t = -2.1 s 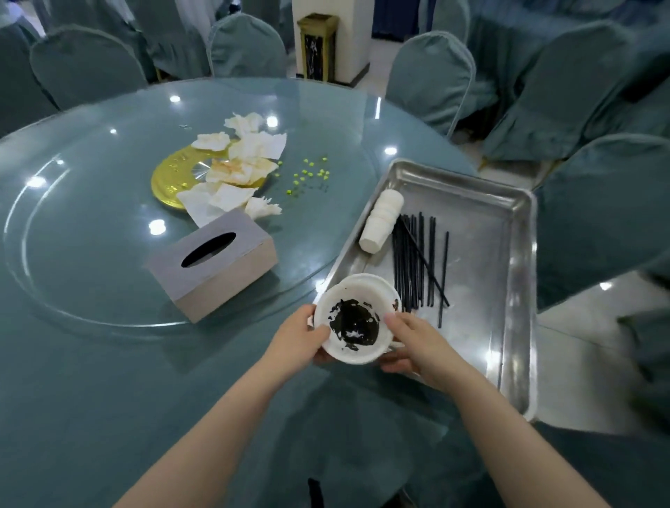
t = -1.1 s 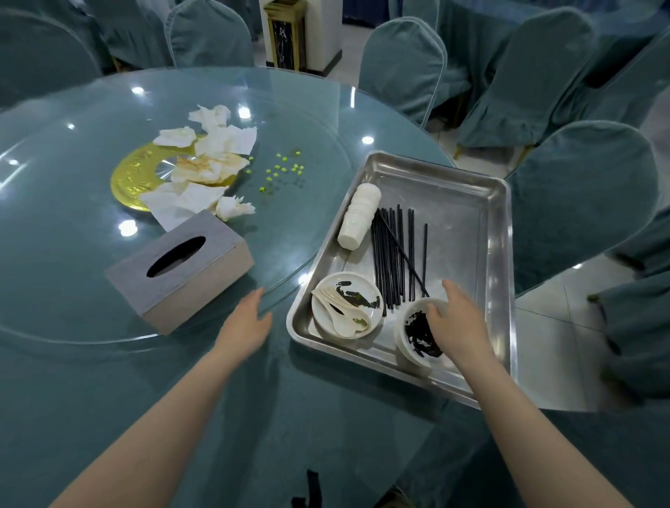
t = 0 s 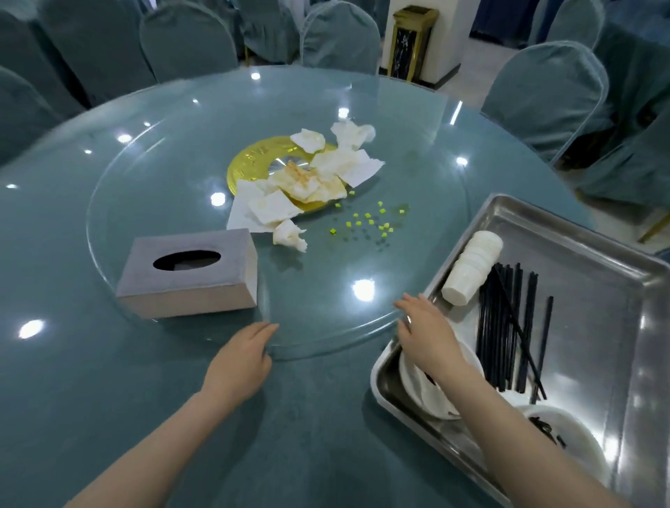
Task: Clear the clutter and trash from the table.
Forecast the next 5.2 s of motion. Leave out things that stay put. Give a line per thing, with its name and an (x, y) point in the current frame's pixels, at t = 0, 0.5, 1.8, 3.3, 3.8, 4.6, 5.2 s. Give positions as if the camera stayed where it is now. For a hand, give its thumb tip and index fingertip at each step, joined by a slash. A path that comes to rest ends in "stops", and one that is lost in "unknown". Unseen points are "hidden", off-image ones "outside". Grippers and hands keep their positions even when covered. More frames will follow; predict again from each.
green food bits: (368, 220) (368, 220) (368, 220) (368, 220) (368, 220) (291, 232) (294, 238)
left hand: (265, 349)/(275, 316) (321, 327)/(262, 287) (271, 334)/(226, 282) (273, 337)/(230, 282) (270, 336)/(227, 281) (268, 336)/(224, 282) (263, 336)/(221, 281)
right hand: (403, 319)/(394, 299) (370, 267)/(366, 252) (430, 323)/(427, 319) (320, 227)/(327, 212) (300, 233)/(305, 213) (317, 234)/(312, 230) (304, 249)/(296, 230)

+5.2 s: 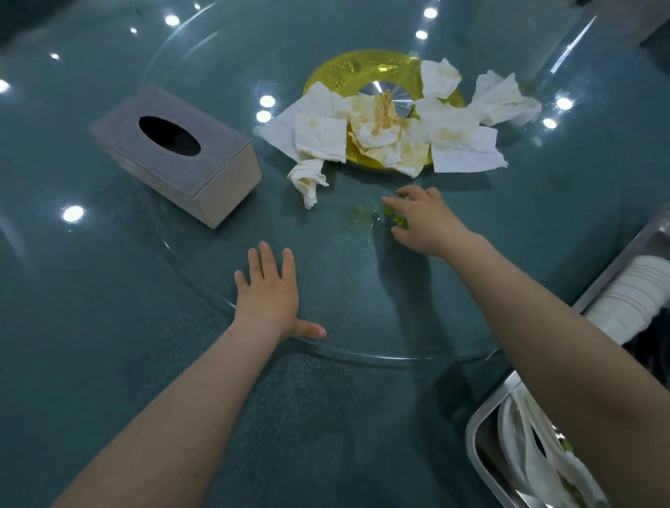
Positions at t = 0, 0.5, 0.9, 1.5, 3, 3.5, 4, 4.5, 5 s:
green food bits: (396, 217) (397, 229) (397, 230) (574, 432) stops
left hand: (325, 331)/(282, 246) (318, 329)/(277, 244) (317, 319)/(277, 243) (391, 328)/(385, 262) (395, 238)/(403, 232) (404, 289)/(411, 286) (579, 416)/(579, 400) (570, 414)/(577, 391) (423, 366)/(442, 344)
right hand: (393, 226)/(385, 196) (409, 251)/(399, 255) (418, 254)/(405, 255) (588, 397)/(583, 394) (429, 252)/(417, 248) (498, 299)/(482, 295) (612, 417)/(601, 408) (628, 416)/(611, 396) (543, 390)/(525, 374)

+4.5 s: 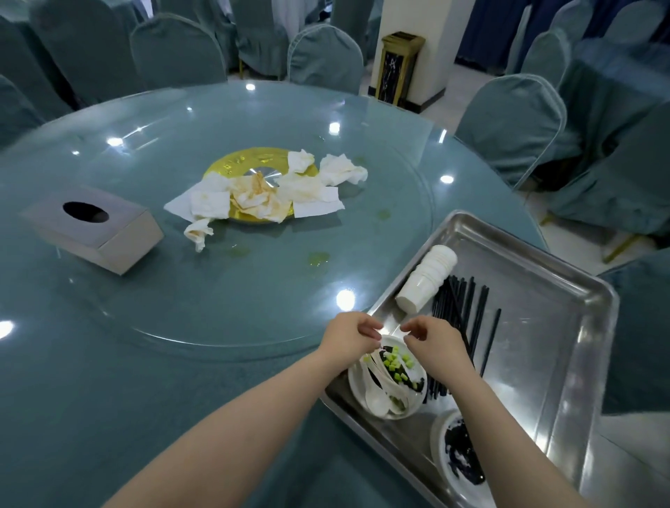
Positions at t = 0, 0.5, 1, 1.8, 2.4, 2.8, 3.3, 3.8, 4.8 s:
brown-stained crumpled napkins: (238, 199) (238, 199) (238, 199) (238, 199) (226, 184) (228, 184) (213, 177) stops
white crumpled napkins: (316, 188) (316, 188) (316, 188) (316, 188) (308, 203) (306, 201) (307, 186) (304, 187) (297, 201)
left hand: (374, 344)/(379, 329) (282, 338)/(297, 323) (221, 354)/(219, 321) (217, 263)/(200, 234) (246, 211)/(232, 176) (236, 205)/(238, 199) (208, 185)/(207, 176) (197, 184)/(208, 183) (212, 196)/(207, 185)
right hand: (407, 335)/(398, 327) (357, 333)/(349, 328) (306, 340)/(305, 338) (288, 235)/(285, 221) (297, 208)/(292, 206) (300, 216)/(295, 211) (293, 196)/(298, 184) (291, 199)/(296, 188) (296, 210)/(290, 207)

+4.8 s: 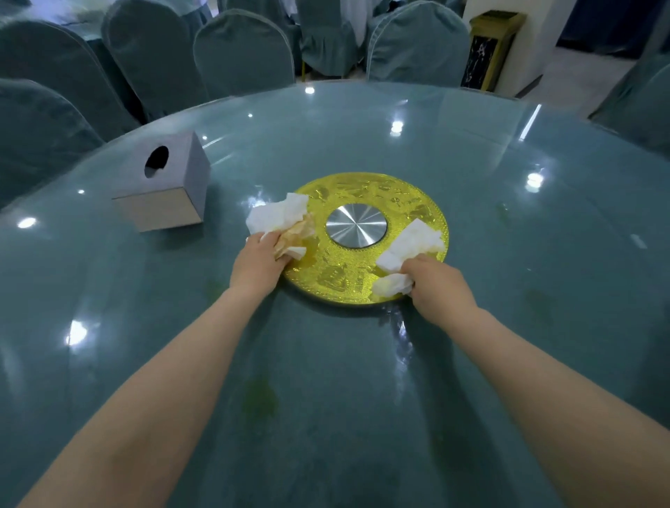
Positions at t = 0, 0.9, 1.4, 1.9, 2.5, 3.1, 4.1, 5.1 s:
glass turntable with gold center: (357, 226) (357, 226) (357, 226) (357, 226) (357, 226) (357, 230) (354, 234) (351, 241)
brown-stained crumpled napkins: (285, 225) (438, 483) outside outside outside stops
white crumpled napkins: (406, 257) (540, 472) outside outside outside stops
left hand: (286, 254)/(279, 235) outside/(399, 476) outside outside outside outside outside outside/(76, 506)
right hand: (417, 283)/(405, 276) outside outside outside outside outside outside outside

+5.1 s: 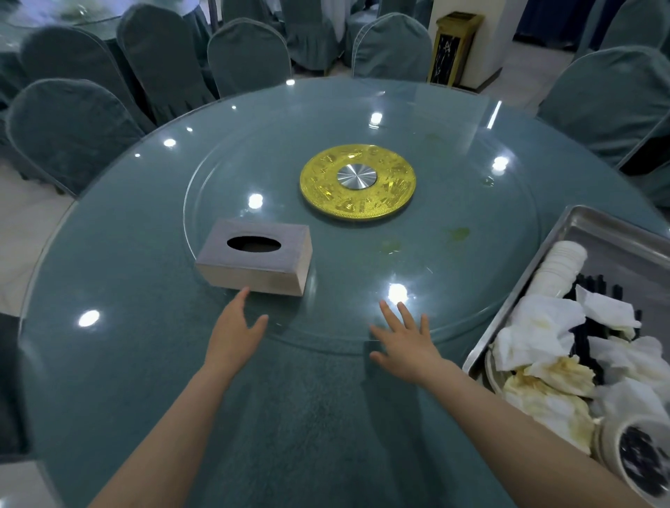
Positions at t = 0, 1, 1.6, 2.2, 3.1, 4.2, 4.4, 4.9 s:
gray tissue box: (255, 256) (329, 280) (329, 275) (319, 274) (316, 272) (226, 212) stops
white tissue: hidden hidden hidden hidden (361, 232) (436, 283) (431, 267) (388, 255)
left hand: (263, 315)/(243, 287) (341, 299)/(293, 248) (328, 305)/(273, 253) (316, 301)/(262, 252) (307, 300)/(256, 248) (341, 309)/(347, 285) (361, 315)/(333, 273) (329, 315)/(303, 271)
right hand: (371, 349)/(372, 326) (336, 266)/(331, 266) (305, 278)/(282, 254) (297, 276)/(286, 267) (369, 220)/(369, 209) (448, 279)/(447, 264) (452, 266)/(437, 262) (392, 264)/(390, 259)

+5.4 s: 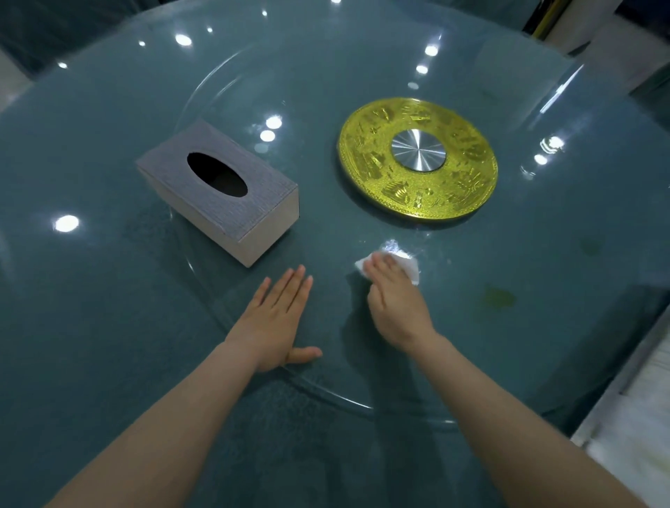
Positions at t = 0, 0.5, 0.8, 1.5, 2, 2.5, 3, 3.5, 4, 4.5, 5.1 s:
white tissue: (389, 266) (371, 294) (397, 216) (386, 356) (389, 298) (480, 341) (510, 285) (452, 330) (517, 279) (452, 350) (438, 370)
left hand: (322, 346)/(305, 273) (330, 346)/(311, 271) (325, 346)/(306, 270) (311, 341)/(289, 255) (312, 344)/(290, 253) (299, 338)/(286, 249) (305, 343)/(289, 255) (302, 341)/(288, 253) (313, 346)/(295, 258) (317, 346)/(298, 257) (344, 359)/(313, 272)
right hand: (376, 282)/(370, 261) (398, 319)/(359, 293) (397, 240)/(383, 211) (416, 395)/(367, 357) (400, 322)/(372, 284) (485, 379)/(460, 324) (499, 314)/(488, 286) (468, 361)/(436, 316) (507, 303)/(493, 265) (471, 388)/(429, 344) (470, 407)/(436, 353)

